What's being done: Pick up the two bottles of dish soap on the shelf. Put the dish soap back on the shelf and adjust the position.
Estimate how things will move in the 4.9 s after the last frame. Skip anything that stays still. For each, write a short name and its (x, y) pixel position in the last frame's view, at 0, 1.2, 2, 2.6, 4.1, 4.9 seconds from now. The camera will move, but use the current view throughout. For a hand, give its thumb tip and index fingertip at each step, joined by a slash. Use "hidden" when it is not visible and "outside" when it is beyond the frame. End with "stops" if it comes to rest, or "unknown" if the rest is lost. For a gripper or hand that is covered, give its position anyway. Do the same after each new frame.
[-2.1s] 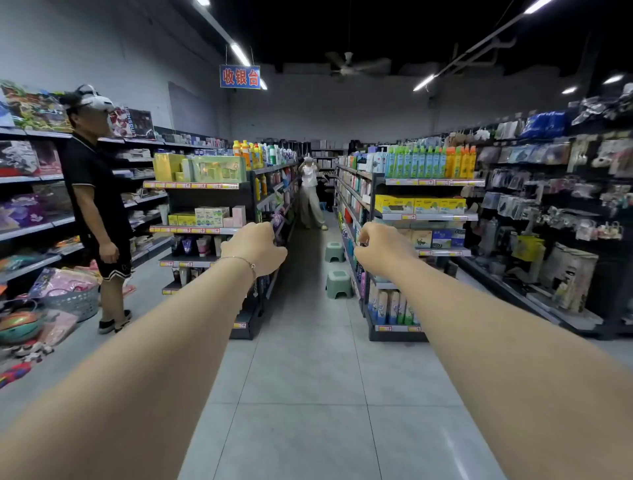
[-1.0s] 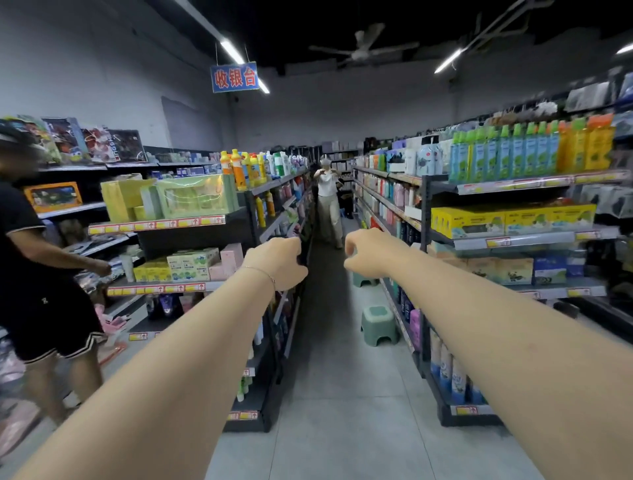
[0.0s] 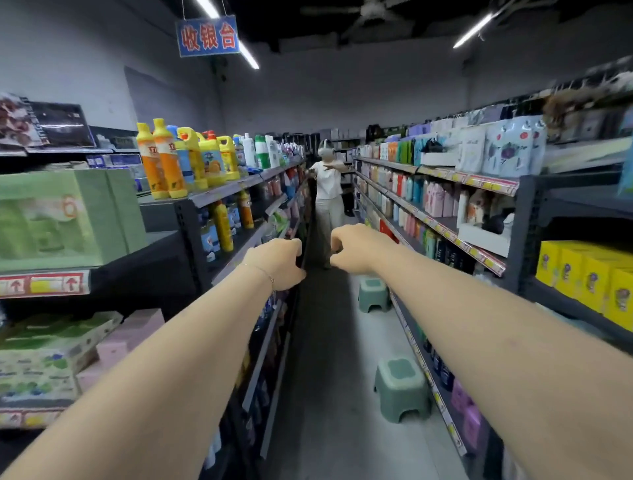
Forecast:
orange dish soap bottle with yellow cap: hidden (249, 205) (249, 205) (244, 209) (256, 164) (255, 166)
slim yellow dish soap bottle with orange cap: hidden hidden (257, 198) (247, 206) (246, 150) (244, 155)
left hand: (303, 268)/(299, 253) (277, 209)/(272, 206) (260, 207)/(248, 203) (251, 213)/(239, 206) (262, 170)/(255, 163) (260, 170)/(253, 163)
right hand: (333, 255)/(333, 251) (287, 200)/(286, 199) (264, 203)/(264, 202) (250, 209)/(241, 204) (247, 153)/(251, 141) (248, 156)/(246, 151)

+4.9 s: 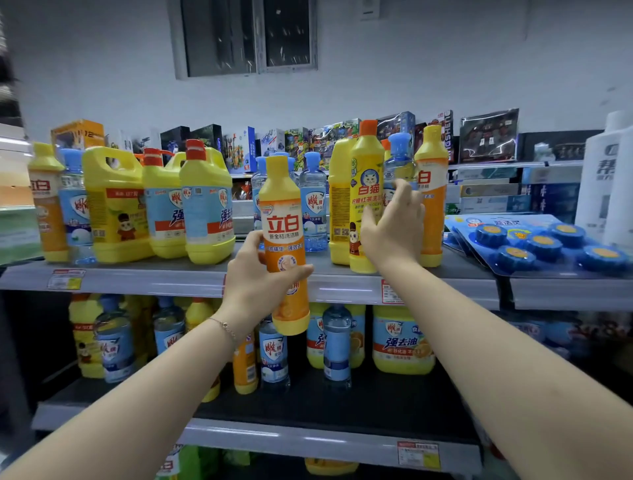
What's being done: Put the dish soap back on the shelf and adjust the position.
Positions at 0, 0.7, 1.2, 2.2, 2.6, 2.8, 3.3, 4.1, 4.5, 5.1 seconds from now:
orange dish soap bottle with yellow cap: (284, 245) (288, 250) (294, 249) (287, 242) (219, 232) (180, 219) (134, 209) (50, 197) stops
clear blue dish soap bottle: (399, 178) (399, 178) (405, 197) (413, 158) (283, 173) (274, 190) (265, 205) (275, 205) stops
left hand: (313, 262)/(284, 233) (318, 265)/(287, 236) (323, 263)/(292, 234) (319, 253)/(284, 226) (249, 242)/(219, 217) (206, 230)/(179, 205) (157, 217)/(133, 196) (77, 206)/(40, 188) (79, 205)/(46, 186) (73, 204)/(45, 186)
right hand: (370, 202)/(394, 181) (389, 228)/(421, 219) (390, 238)/(420, 227) (374, 209)/(401, 192) (281, 213)/(301, 197) (272, 219)/(294, 206) (268, 218)/(288, 199) (102, 220)/(119, 197) (82, 228)/(119, 176) (93, 210)/(137, 181)

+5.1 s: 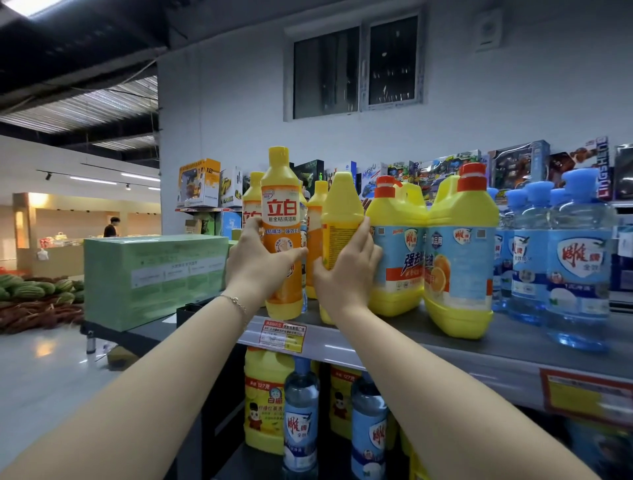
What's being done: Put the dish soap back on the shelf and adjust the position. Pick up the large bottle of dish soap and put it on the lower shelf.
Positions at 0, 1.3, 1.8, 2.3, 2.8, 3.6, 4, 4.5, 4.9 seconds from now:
orange dish soap bottle with yellow cap: (282, 234) (349, 243) stops
large yellow jug with yellow label: (341, 245) (449, 251) (462, 315) outside (365, 471) (348, 452) (396, 466) (433, 453) (435, 463)
slim yellow dish soap bottle with orange cap: (434, 463) (434, 463) (434, 463) (434, 463) (434, 463) (429, 444) (481, 466) outside outside
left hand: (307, 243)/(276, 220) (366, 253)/(328, 215) (403, 285)/(418, 284) outside/(380, 458) outside/(332, 449) (342, 475)/(319, 423) (407, 467)/(358, 438) (445, 451)/(383, 435) (401, 462)/(371, 431)
right hand: (316, 250)/(369, 216) (406, 270)/(496, 208) (469, 351)/(513, 266) outside/(488, 464) outside/(415, 452) (407, 465)/(437, 450) outside/(485, 471) outside outside

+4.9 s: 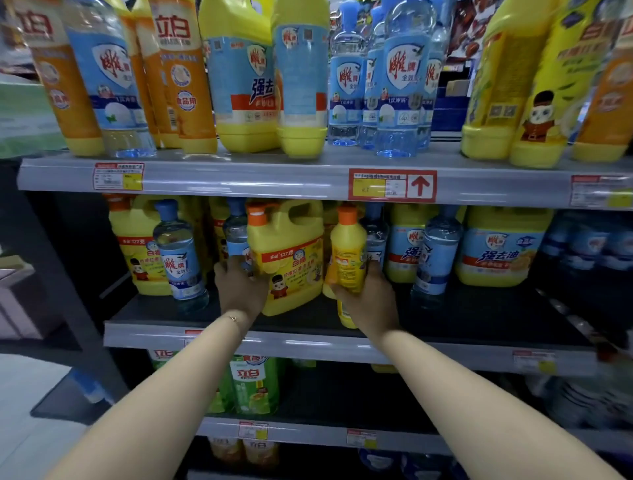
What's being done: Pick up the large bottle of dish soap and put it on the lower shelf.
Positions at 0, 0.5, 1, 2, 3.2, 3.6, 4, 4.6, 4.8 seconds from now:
slim yellow dish soap bottle with orange cap: (349, 265) (299, 265) (295, 264) (357, 210) (583, 11) outside outside (552, 35) (543, 41)
clear blue dish soap bottle: (237, 242) (229, 244) (226, 247) (277, 194) (372, 62) (370, 68) stops
orange dish soap bottle with yellow cap: (608, 89) (608, 89) (608, 89) (608, 89) (608, 89) (608, 89) (608, 89) (605, 75) (603, 77)
left hand: (265, 272)/(242, 257) (261, 275)/(235, 245) (259, 273)/(227, 252) (299, 226)/(279, 189) (401, 87)/(342, 55) (545, 132)/(518, 64) (529, 104)/(512, 70) (543, 123)/(504, 93) (537, 123)/(500, 93)
right hand: (330, 283)/(355, 265) (296, 292)/(321, 271) (286, 285)/(308, 262) (316, 236)/(343, 215) (494, 44)/(543, 51) (507, 17)/(553, 27) (550, 28)/(567, 14) (585, 105)/outside (586, 110)/outside

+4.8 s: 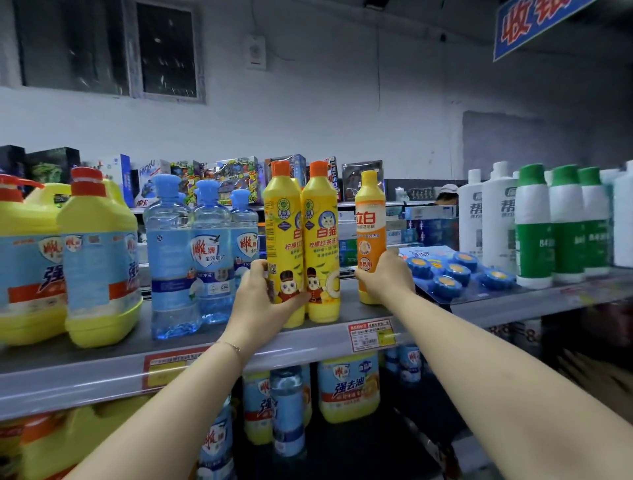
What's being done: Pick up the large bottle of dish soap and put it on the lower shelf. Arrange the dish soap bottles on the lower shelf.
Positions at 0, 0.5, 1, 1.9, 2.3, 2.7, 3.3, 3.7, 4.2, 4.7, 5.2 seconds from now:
slim yellow dish soap bottle with orange cap: (285, 244) (288, 244) (301, 241) (328, 238) stops
orange dish soap bottle with yellow cap: (371, 238) (386, 216) (338, 248) (353, 262) (267, 251) (13, 241) outside outside outside outside outside
left hand: (310, 290)/(282, 268) (304, 285)/(285, 264) (319, 283)/(303, 268) (348, 251)/(343, 262) (286, 272)/(270, 252) (38, 263)/(20, 246) outside outside outside outside outside
right hand: (355, 268)/(382, 257) (355, 253)/(380, 245) (316, 276)/(324, 266) (334, 300)/(340, 281) (244, 286)/(249, 259) outside/(25, 267) outside outside outside outside outside

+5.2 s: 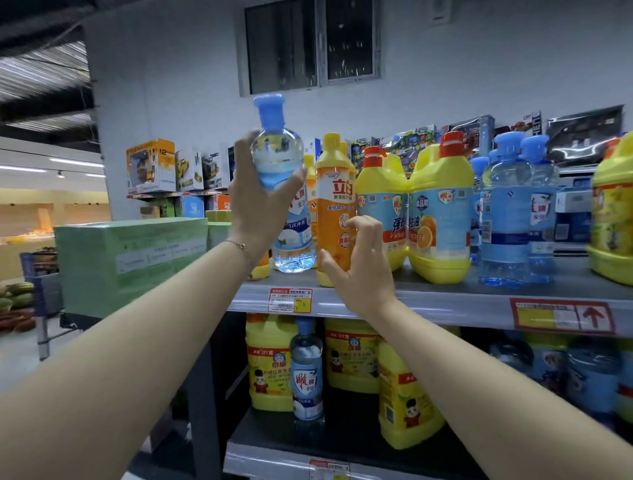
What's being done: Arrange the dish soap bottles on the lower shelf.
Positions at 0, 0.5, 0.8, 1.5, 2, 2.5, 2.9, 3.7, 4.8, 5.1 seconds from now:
clear blue dish soap bottle: (283, 186) (360, 297) (376, 364) (557, 262) (602, 190) (563, 207) (563, 218) stops
large yellow jug with blue label: (440, 210) (440, 210) (440, 210) (440, 210) (440, 210) (440, 208) (441, 208) (524, 192) outside outside
left hand: (302, 166)/(267, 139) (386, 291)/(364, 239) (395, 393)/(368, 314) (573, 334)/(551, 284) (513, 242)/(471, 197) (488, 254)/(415, 218) (447, 259)/(410, 227) (510, 270)/(485, 214) outside outside/(631, 397)
right hand: (318, 249)/(344, 222) (349, 321)/(350, 272) (360, 394)/(374, 336) (532, 312)/(567, 259) (563, 216)/(622, 186) (535, 221)/(578, 199) (407, 224)/(456, 204) (546, 228)/(574, 187) outside outside

